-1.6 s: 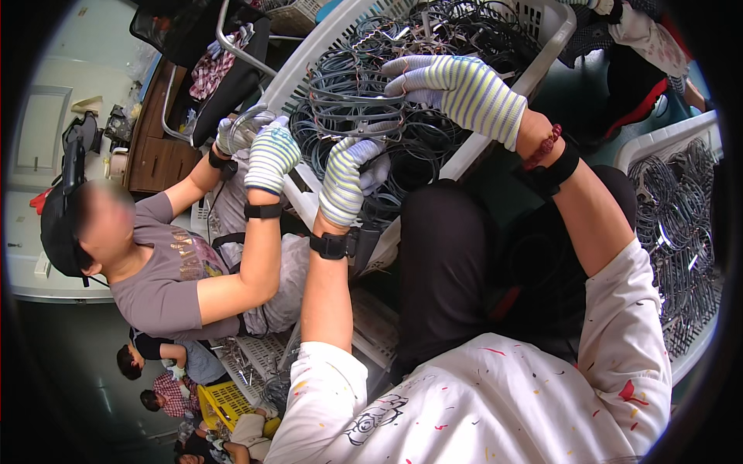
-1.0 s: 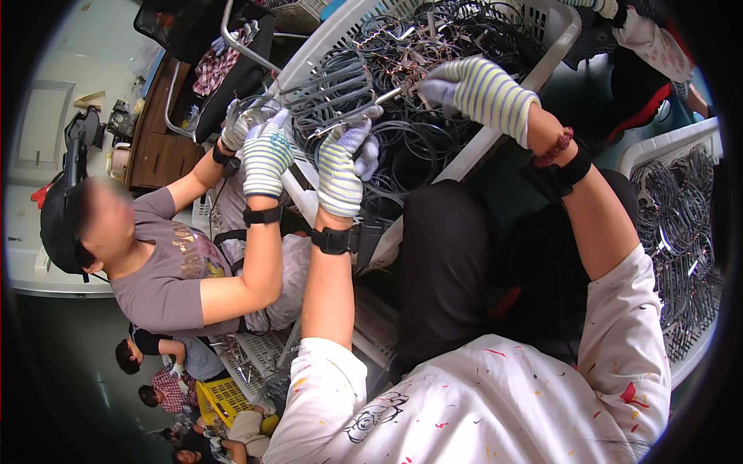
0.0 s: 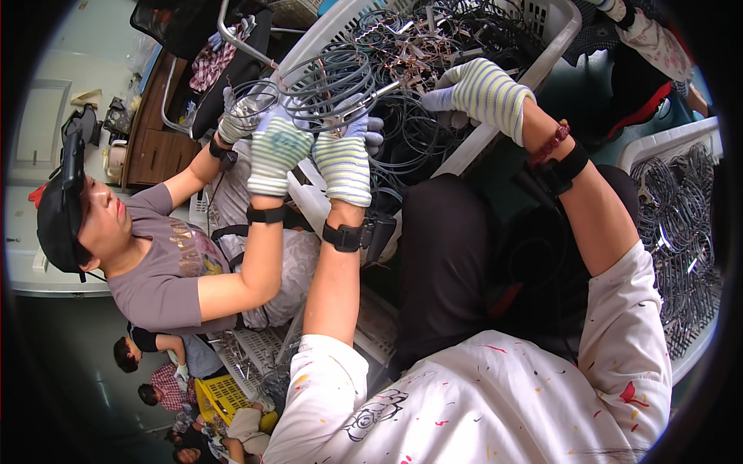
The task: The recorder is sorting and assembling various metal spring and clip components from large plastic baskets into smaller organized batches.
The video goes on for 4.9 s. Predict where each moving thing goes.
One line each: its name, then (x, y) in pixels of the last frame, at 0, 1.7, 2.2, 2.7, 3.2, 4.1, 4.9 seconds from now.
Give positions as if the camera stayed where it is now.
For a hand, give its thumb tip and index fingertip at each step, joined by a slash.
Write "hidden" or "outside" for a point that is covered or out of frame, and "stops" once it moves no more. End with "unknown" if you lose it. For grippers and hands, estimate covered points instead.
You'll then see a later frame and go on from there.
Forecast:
wire ring cage assembly: (329, 87) (340, 88) (381, 107) (404, 115) (396, 110) (338, 77) outside
dark wire ring: (406, 128) (417, 94) (421, 48) (406, 90) (398, 90) (328, 51) outside
left hand: (361, 109)/(361, 105) (380, 115)/(383, 111) (382, 144)/(381, 125) (390, 152)/(392, 134) (386, 150)/(388, 133) (370, 102)/(384, 98) (389, 136)/(384, 128)
right hand: (424, 103)/(436, 105) (439, 58)/(437, 76) (448, 23)/(442, 34) (427, 77)/(419, 78) (435, 105)/(419, 90) (419, 118)/(427, 129) (428, 56)/(435, 54)

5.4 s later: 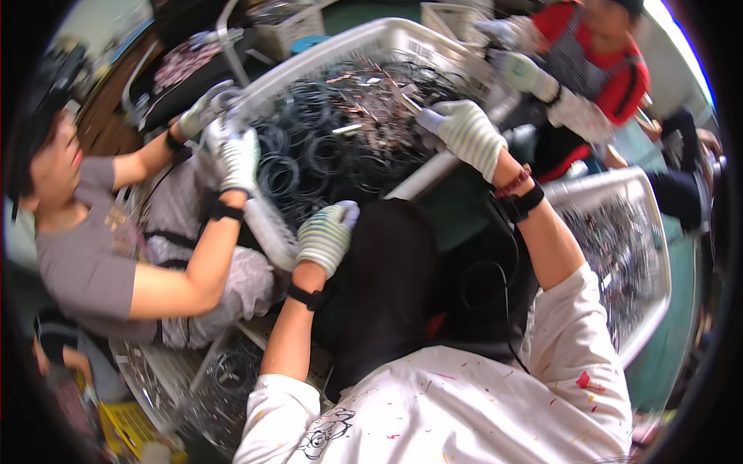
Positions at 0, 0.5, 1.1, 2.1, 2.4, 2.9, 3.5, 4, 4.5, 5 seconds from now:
wire ring cage assembly: (374, 81) (572, 183) (639, 247) hidden hidden hidden hidden hidden hidden hidden
three-pronged metal bracket with wavy legs: hidden hidden hidden hidden hidden (351, 127) (329, 90) (332, 105) (349, 124) (349, 123)
left hand: (352, 208)/(347, 205) (337, 203)/(333, 194) (301, 207)/(316, 206) (358, 208)/(357, 197) (349, 211)/(352, 198) (346, 135)/(337, 122) (335, 92)/(334, 106) (348, 117)/(351, 119) (348, 137)/(349, 131) (356, 133)/(354, 124)
right hand: (420, 114)/(420, 128) (681, 236)/(668, 234) (633, 277)/(631, 284) (655, 219)/(647, 221) (473, 116)/(469, 131) (374, 159)/(373, 170) (371, 165)/(372, 168) (384, 104)/(373, 108) (374, 104)/(370, 108) (365, 100)/(367, 115)

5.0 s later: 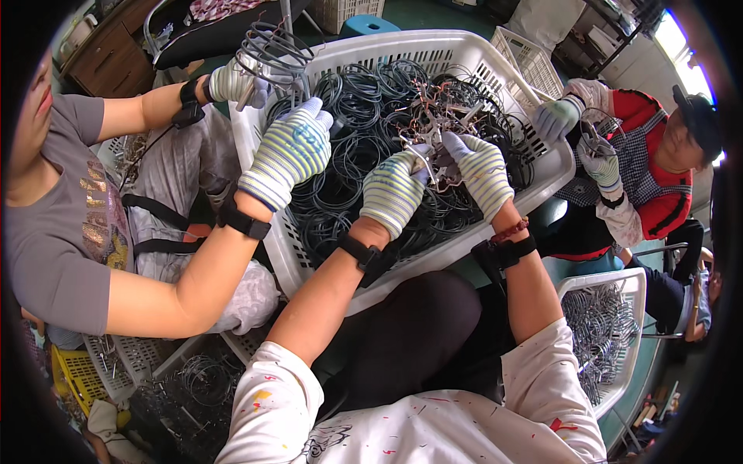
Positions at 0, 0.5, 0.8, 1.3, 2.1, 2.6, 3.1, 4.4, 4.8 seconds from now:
three-pronged metal bracket with wavy legs: (418, 151) (420, 149) (424, 148) (427, 149) (403, 91) (408, 91) (409, 101) (413, 127) (401, 117)
left hand: (423, 167)/(422, 155) (416, 166)/(428, 155) (420, 166)/(432, 155) (425, 164)/(438, 154) (421, 97)/(430, 96) (428, 98)/(443, 95) (431, 112)/(443, 106) (411, 141)/(409, 145) (409, 126)/(415, 124)
right hand: (447, 133)/(441, 149) (459, 137)/(449, 154) (463, 143)/(453, 155) (466, 145)/(455, 155) (456, 104)/(442, 100) (474, 94)/(455, 99) (471, 99)/(449, 119) (458, 113)/(445, 126) (451, 110)/(442, 130)

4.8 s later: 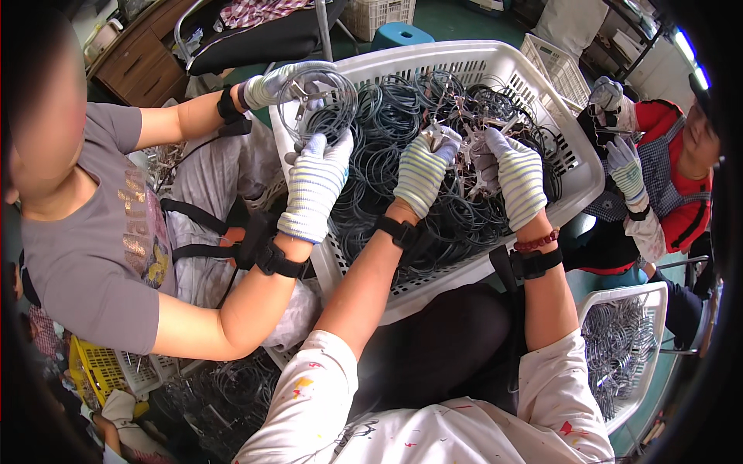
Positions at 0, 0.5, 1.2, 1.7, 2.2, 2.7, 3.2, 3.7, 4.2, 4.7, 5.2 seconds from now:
three-pronged metal bracket with wavy legs: (442, 133) (435, 133) (439, 141) (465, 164) (458, 171) (469, 174) (468, 173) (431, 140) (357, 102) (232, 141) (224, 221)
left hand: (450, 143)/(455, 141) (450, 143)/(455, 143) (450, 148)/(455, 149) (486, 180)/(480, 187) (483, 197)/(485, 194) (471, 185)/(471, 172) (461, 181)/(463, 176) (445, 143)/(447, 143) (377, 106)/(383, 102) (268, 161)/(289, 173) (263, 220)/(300, 207)
right hand: (491, 129)/(482, 149) (485, 122)/(475, 132) (480, 137)/(468, 140) (501, 149)/(494, 150) (502, 140)/(494, 153) (502, 156)/(495, 164) (506, 157)/(493, 170) (482, 156)/(476, 160) (455, 218)/(457, 205) (439, 209)/(444, 196) (471, 170)/(472, 166)

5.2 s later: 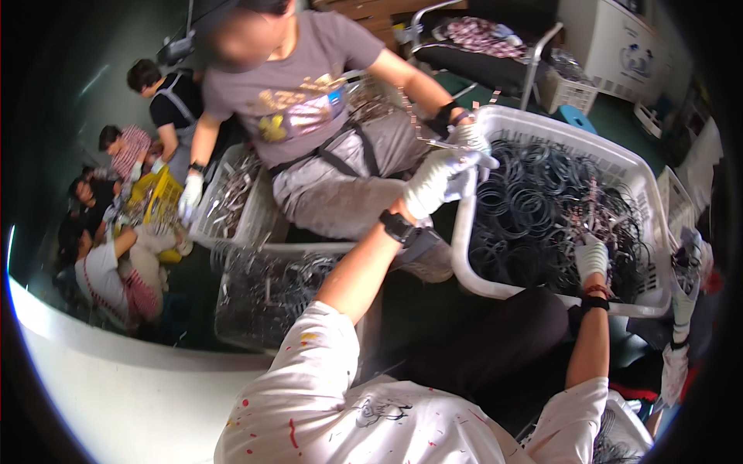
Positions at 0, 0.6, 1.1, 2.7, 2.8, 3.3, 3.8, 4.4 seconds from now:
three-pronged metal bracket with wavy legs: (447, 142) (473, 188) (519, 147) (587, 202) (588, 207) (589, 208) (587, 247) (577, 271)
dark wire ring: hidden hidden hidden (614, 238) (613, 238) (624, 256) (636, 270) (614, 262)
left hand: (473, 155)/(492, 165) (497, 203)/(509, 209) (540, 168)/(557, 184) (598, 208)/(598, 216) (596, 217)/(592, 224) (592, 220)/(595, 222) (582, 261)/(588, 257) (571, 268)/(580, 262)
right hand: (582, 240)/(584, 239) (605, 237)/(598, 231) (621, 254)/(610, 252) (627, 250)/(628, 245) (625, 247)/(625, 245) (629, 264)/(626, 263) (654, 268)/(646, 266) (632, 260)/(625, 260)

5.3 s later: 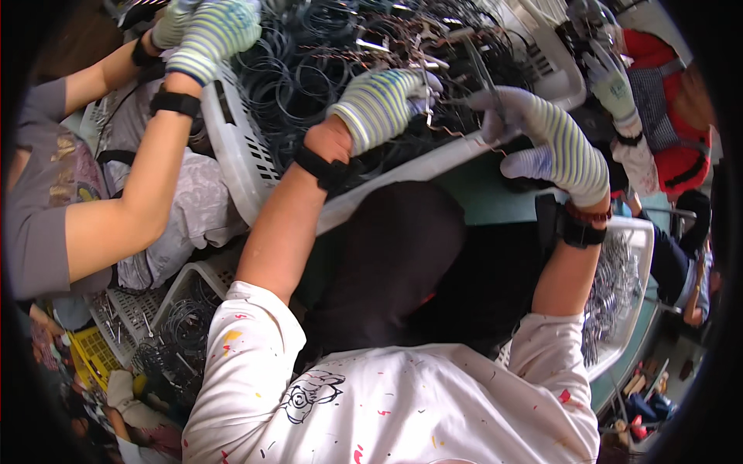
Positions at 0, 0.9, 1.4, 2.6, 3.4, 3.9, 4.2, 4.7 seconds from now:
three-pronged metal bracket with wavy legs: (427, 99) (401, 59) (380, 52) (383, 50) (407, 57) (392, 45) (389, 48) (418, 83)
dark wire ring: (482, 79) (426, 70) (409, 51) (413, 52) (426, 39) (391, 41) (384, 44) (429, 90)
dark wire ring: hidden hidden hidden hidden (449, 148) (429, 126) (433, 119) (495, 53)
left hand: (424, 99)/(436, 88) (406, 84)/(408, 74) (410, 88)/(413, 83) (417, 78)/(422, 84) (432, 87)/(452, 100) (425, 66)/(438, 76) (413, 62)/(424, 66) (419, 108)/(425, 101)
right hand: (505, 170)/(483, 106) (424, 74)/(433, 38) (421, 71)/(421, 38) (429, 66)/(451, 42) (455, 81)/(463, 33) (469, 97)/(453, 97) (464, 107)/(451, 119) (521, 52)/(504, 60)

